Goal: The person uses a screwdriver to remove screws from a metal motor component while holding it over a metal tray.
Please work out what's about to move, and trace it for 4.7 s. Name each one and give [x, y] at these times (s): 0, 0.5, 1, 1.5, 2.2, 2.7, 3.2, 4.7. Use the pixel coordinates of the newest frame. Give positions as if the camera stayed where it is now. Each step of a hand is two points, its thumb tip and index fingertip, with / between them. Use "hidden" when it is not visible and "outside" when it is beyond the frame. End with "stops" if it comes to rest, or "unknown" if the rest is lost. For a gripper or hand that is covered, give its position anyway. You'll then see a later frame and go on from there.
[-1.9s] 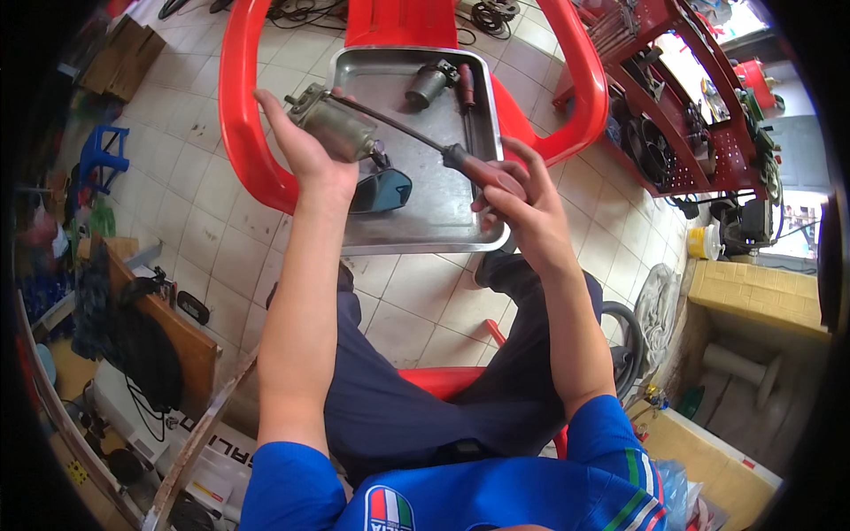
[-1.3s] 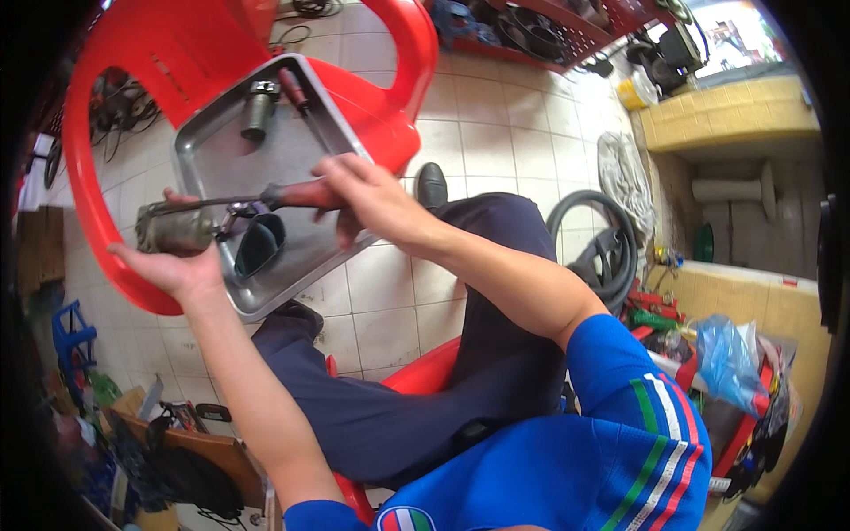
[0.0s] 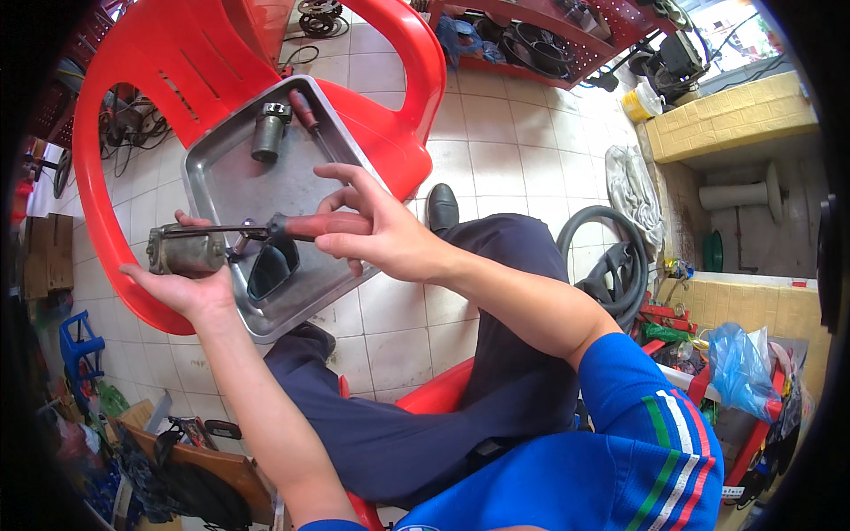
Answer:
large metal starter motor: [187, 252] [193, 241] [195, 243] [195, 241] [193, 247] [193, 244] [195, 244] [237, 237]
long screwdriver with red and black handle: [270, 228] [280, 213] [291, 219] [288, 218] [294, 213] [289, 220] [283, 221] [342, 189]
left hand: [124, 270]/[170, 224] [130, 270]/[171, 221] [124, 267]/[172, 218] [123, 266]/[168, 218] [127, 270]/[175, 222] [128, 266]/[175, 219] [129, 265]/[176, 218] [152, 234]/[212, 195]
right hand: [321, 230]/[317, 180] [332, 210]/[337, 170] [336, 198]/[323, 203] [339, 204]/[326, 206] [343, 211]/[338, 186] [334, 224]/[332, 198] [334, 217]/[326, 206] [318, 224]/[312, 240]

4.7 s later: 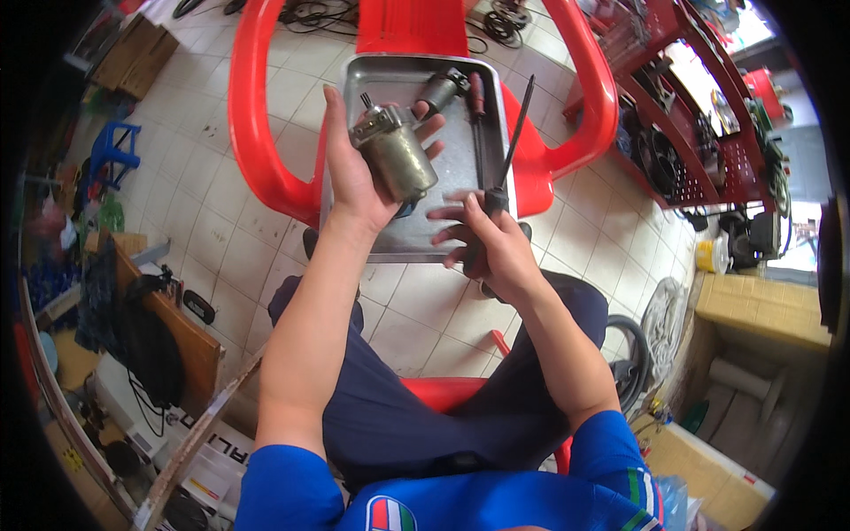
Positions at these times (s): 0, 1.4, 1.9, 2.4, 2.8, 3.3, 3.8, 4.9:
large metal starter motor: [396, 154] [356, 136] [362, 140] [363, 141] [360, 141] [361, 139] [355, 138] [325, 136]
long screwdriver with red and black handle: [502, 181] [451, 190] [435, 197] [434, 199] [433, 198] [436, 199] [434, 201] [414, 184]
left hand: [319, 92]/[396, 105] [303, 91]/[352, 98] [311, 88]/[357, 99] [311, 89]/[359, 101] [309, 89]/[359, 100] [313, 81]/[343, 98] [301, 85]/[350, 97] [268, 95]/[319, 99]
right hand: [469, 192]/[446, 201] [453, 218]/[447, 220] [439, 227]/[443, 228] [441, 230]/[445, 233] [441, 231]/[445, 234] [439, 234]/[454, 222] [446, 232]/[455, 219] [469, 201]/[445, 209]

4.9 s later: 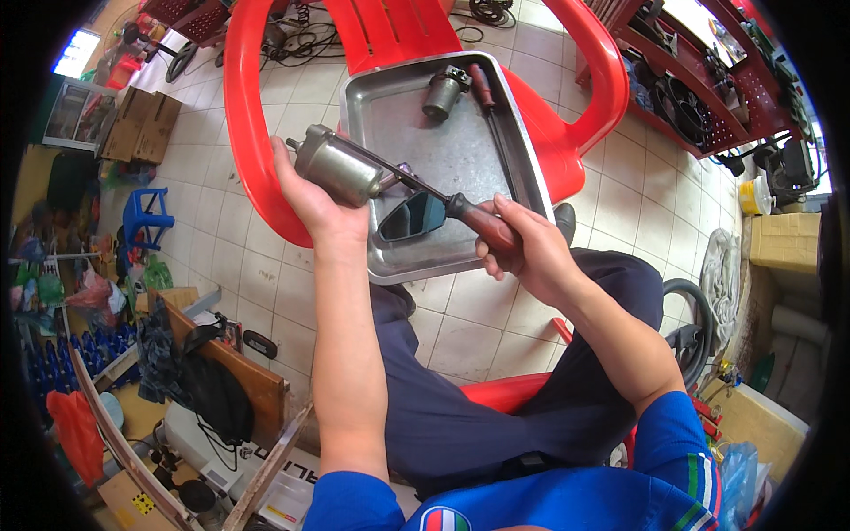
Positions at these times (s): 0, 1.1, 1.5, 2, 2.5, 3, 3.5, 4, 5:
long screwdriver with red and black handle: [438, 195] [440, 178] [437, 174] [447, 171] [450, 178] [444, 176] [445, 170] [441, 177] [447, 178]
left hand: [271, 143]/[323, 133] [276, 142]/[318, 132] [279, 150]/[318, 136] [289, 141]/[329, 130] stops
right hand: [496, 201]/[475, 213] [518, 183]/[489, 189] [500, 221]/[509, 157] [511, 199]/[516, 160] [515, 187]/[501, 171] [506, 207]/[498, 174] [501, 211]/[500, 186] [502, 201]/[490, 205] [492, 227]/[499, 188]

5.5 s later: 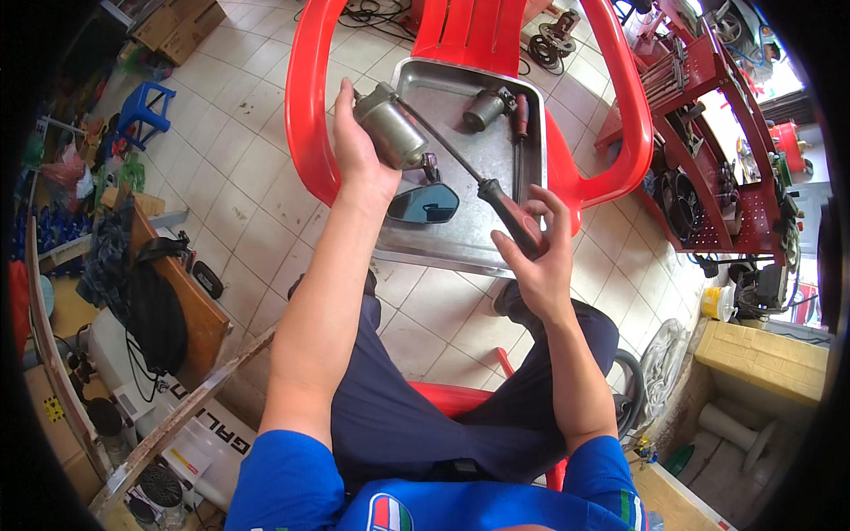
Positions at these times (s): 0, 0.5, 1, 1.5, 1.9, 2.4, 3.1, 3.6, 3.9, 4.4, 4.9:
large metal starter motor: [389, 129] [404, 132] [414, 162] [442, 212] [412, 235] [412, 235] [423, 227] [402, 236] [388, 225] [402, 232] [405, 231]
long screwdriver with red and black handle: [478, 179] [483, 189] [475, 235] [482, 306] [460, 319] [466, 323] [482, 311] [459, 322] [473, 310] [474, 310] [463, 310]
left hand: [344, 83]/[385, 91] [360, 87]/[400, 95] [361, 113]/[407, 119] [405, 158]/[443, 179] [368, 189]/[411, 200] [363, 190]/[407, 195] [390, 176]/[433, 183] [350, 189]/[412, 185] [329, 185]/[390, 177] [357, 184]/[411, 185] [389, 183]/[407, 179]
right hand: [499, 232]/[527, 194] [534, 211]/[502, 209] [478, 292]/[501, 250] [480, 340]/[505, 323] [472, 347]/[474, 331] [475, 365]/[486, 343] [486, 349]/[499, 325] [456, 360]/[458, 349] [462, 351]/[459, 343] [465, 350]/[465, 339] [472, 347]/[465, 326]

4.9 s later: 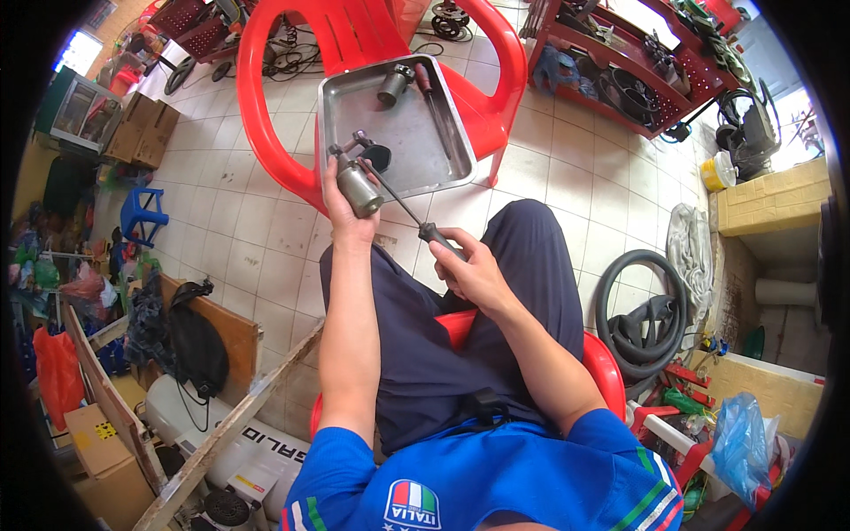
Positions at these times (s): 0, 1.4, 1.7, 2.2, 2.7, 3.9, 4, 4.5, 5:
large metal starter motor: [359, 190] [361, 191] [379, 183] [425, 137] [369, 171] [391, 169] [390, 169] [373, 166] [382, 169]
long screwdriver with red and black handle: [416, 222] [404, 239] [427, 233] [449, 211] [429, 217] [418, 231] [420, 227] stops
left hand: [331, 159]/[346, 155] [337, 157]/[358, 154] [361, 152]/[370, 150] [423, 98]/[424, 104] [352, 136]/[371, 135] [375, 134]/[386, 137] [374, 134]/[385, 136] [352, 133]/[368, 135] [361, 134]/[377, 139]
right hand: [433, 246]/[429, 239] [411, 282]/[398, 282] [431, 273]/[447, 268] [429, 260]/[421, 255] [440, 260]/[449, 237] [406, 282]/[414, 272] [419, 281]/[428, 259] [422, 269]/[426, 246] [419, 274]/[431, 257]

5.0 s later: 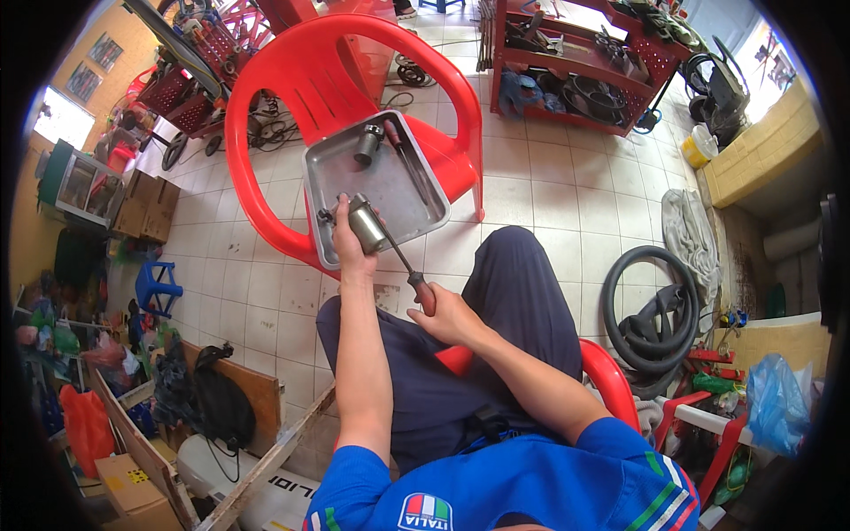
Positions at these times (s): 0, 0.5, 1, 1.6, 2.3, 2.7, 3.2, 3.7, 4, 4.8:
left hand: [342, 197]/[357, 199] [339, 199]/[354, 201] [355, 200]/[352, 201] [349, 208]/[349, 201] [362, 207]/[362, 205] [359, 209]/[361, 206] [361, 210]/[361, 206] [359, 211]/[358, 205] [357, 213]/[355, 208] [351, 211]/[350, 207]
right hand: [415, 315]/[425, 298] [409, 325]/[412, 304] [424, 304]/[429, 276] [427, 295]/[430, 266] [429, 289]/[434, 275] [430, 287]/[433, 269] [434, 291]/[436, 273] [432, 290]/[431, 263] stops

